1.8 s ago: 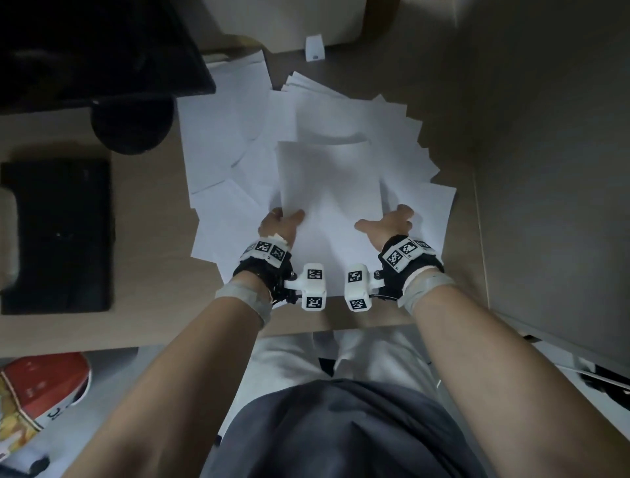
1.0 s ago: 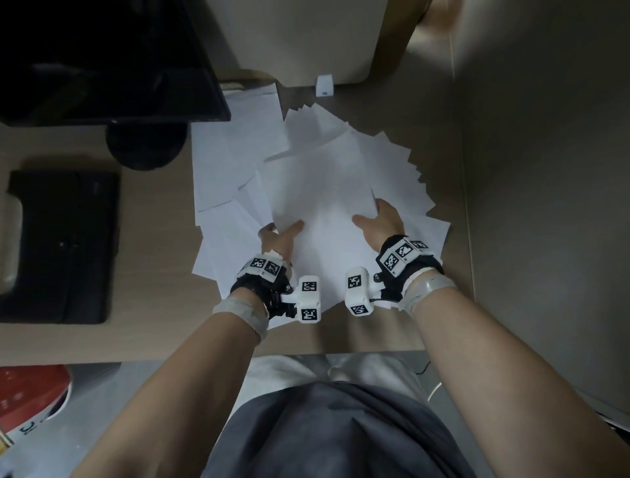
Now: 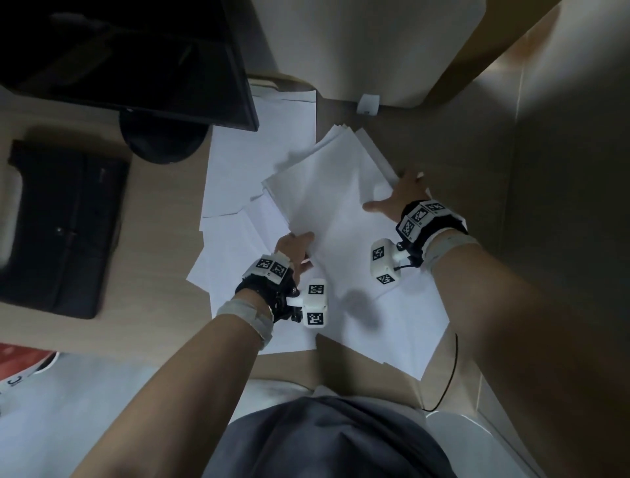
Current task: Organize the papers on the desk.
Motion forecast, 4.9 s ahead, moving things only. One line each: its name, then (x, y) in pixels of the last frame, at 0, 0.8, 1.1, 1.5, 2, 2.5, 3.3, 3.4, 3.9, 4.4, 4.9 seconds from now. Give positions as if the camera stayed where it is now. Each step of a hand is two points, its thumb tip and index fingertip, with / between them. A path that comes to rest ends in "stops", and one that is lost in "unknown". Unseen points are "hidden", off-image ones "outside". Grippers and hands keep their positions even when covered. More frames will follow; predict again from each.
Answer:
stack of white paper: (340, 217) (312, 247) (312, 244) (311, 247) (306, 248) (284, 249) (274, 231) (277, 228) (301, 221) (331, 251) (342, 241)
left hand: (315, 239)/(316, 238) (281, 246)/(269, 242) (273, 245)/(257, 238) (257, 252)/(236, 238) (255, 260)/(233, 240) (245, 252)/(225, 242) (236, 248)/(234, 249) (236, 247)/(233, 244) (261, 262)/(263, 227) (269, 268)/(265, 251) (278, 265)/(276, 239)
right hand: (364, 206)/(415, 170) (338, 246)/(391, 230) (339, 238)/(384, 228) (355, 232)/(381, 225) (364, 246)/(364, 249) (332, 232)/(341, 248) (294, 259)/(304, 249) (297, 260)/(304, 249) (331, 278)/(354, 246) (376, 284)/(381, 268) (388, 273)/(393, 252)

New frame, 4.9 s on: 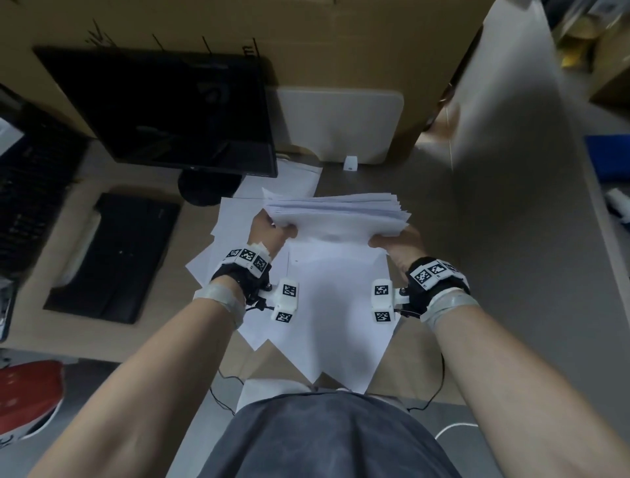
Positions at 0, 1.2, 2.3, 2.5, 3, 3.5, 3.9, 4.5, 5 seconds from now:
stack of white paper: (337, 221) (334, 214) (340, 212) (339, 211) (339, 208) (340, 203) (339, 200) (338, 200) (337, 195)
left hand: (295, 233)/(293, 222) (298, 231)/(295, 224) (309, 233)/(301, 219) (303, 229)/(298, 210) (307, 224)/(297, 209) (306, 222)/(300, 208) (309, 219)/(300, 206) (309, 215)/(303, 207) (306, 206)/(303, 206)
right hand: (370, 246)/(372, 231) (368, 226)/(370, 214) (363, 221)/(378, 210) (367, 223)/(372, 212) (361, 222)/(374, 212) (374, 152)/(388, 170) (388, 155)/(392, 170) (357, 210)/(375, 195) (359, 211)/(366, 207)

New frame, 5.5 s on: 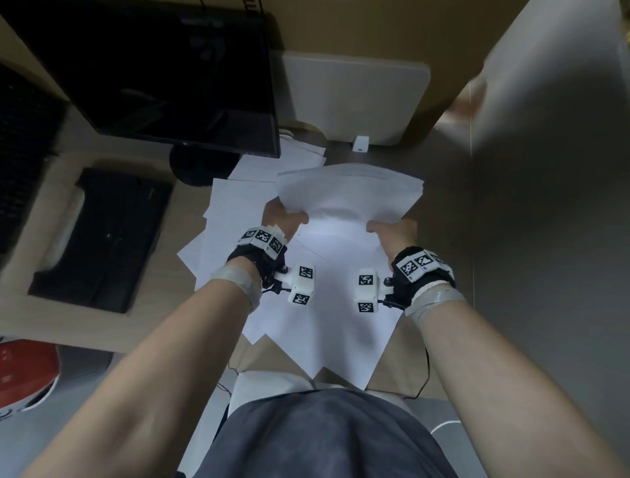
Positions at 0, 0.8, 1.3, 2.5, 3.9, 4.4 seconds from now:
stack of white paper: (345, 202) (317, 193) (263, 255) (255, 244) (298, 300) (294, 271)
left hand: (307, 222)/(303, 214) (290, 202)/(281, 199) (229, 258)/(222, 259) (217, 237)/(215, 243) (258, 297)/(261, 308) (257, 270)/(257, 280)
right hand: (365, 225)/(377, 231) (337, 210)/(347, 213) (283, 261)/(289, 262) (279, 241)/(288, 239) (319, 295)/(329, 281) (311, 262)/(329, 246)

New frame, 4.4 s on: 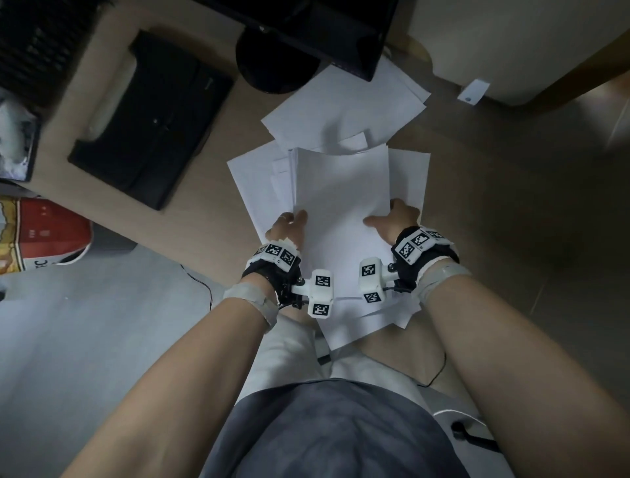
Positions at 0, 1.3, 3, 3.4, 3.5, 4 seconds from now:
stack of white paper: (344, 223) (341, 244) (366, 267) (357, 241) (358, 238) (402, 197)
left hand: (307, 211)/(301, 219) (300, 247)/(300, 254) (333, 275)/(321, 261) (317, 248)/(311, 247) (312, 239)/(312, 242) (335, 215)/(330, 211)
right hand: (366, 219)/(390, 207) (366, 235)/(375, 224) (404, 288)/(407, 269) (399, 262)/(401, 241) (398, 258)/(399, 237) (416, 204)/(420, 189)

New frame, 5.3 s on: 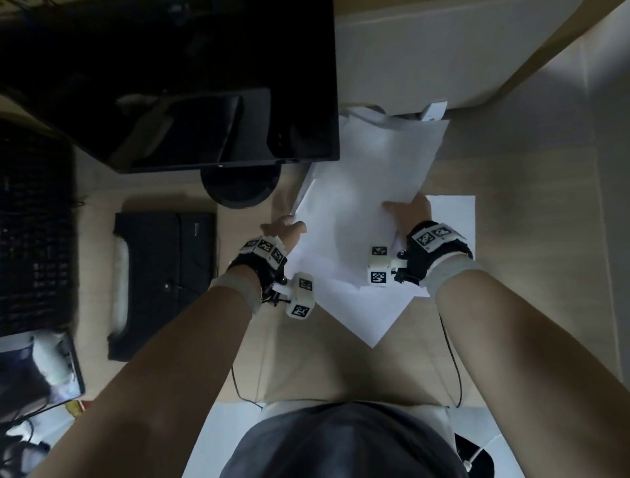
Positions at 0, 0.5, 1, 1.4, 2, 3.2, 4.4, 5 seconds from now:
stack of white paper: (359, 197) (363, 196) (376, 226) (396, 265) (439, 229) (445, 272) (445, 249) (445, 242)
left hand: (304, 228)/(290, 219) (316, 214)/(300, 210) (335, 236)/(320, 243) (351, 298)/(340, 279) (377, 281)/(367, 266) (388, 292)/(377, 281) (411, 289)/(378, 262) (398, 286)/(393, 276)
right hand: (381, 207)/(394, 200) (370, 200)/(386, 211) (399, 234)/(405, 242) (419, 265)/(432, 262) (483, 266)/(485, 252) (495, 276)/(502, 269) (504, 254)/(503, 244) (516, 229)/(506, 226)

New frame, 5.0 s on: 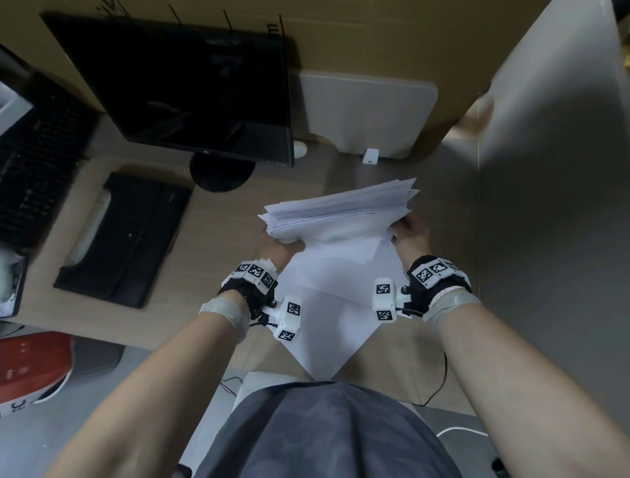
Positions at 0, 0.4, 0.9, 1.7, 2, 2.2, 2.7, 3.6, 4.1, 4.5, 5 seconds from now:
stack of white paper: (340, 221) (338, 227) (338, 220) (338, 208) (325, 169) (321, 172) (314, 197) (313, 195) (313, 193) (316, 194) (323, 187)

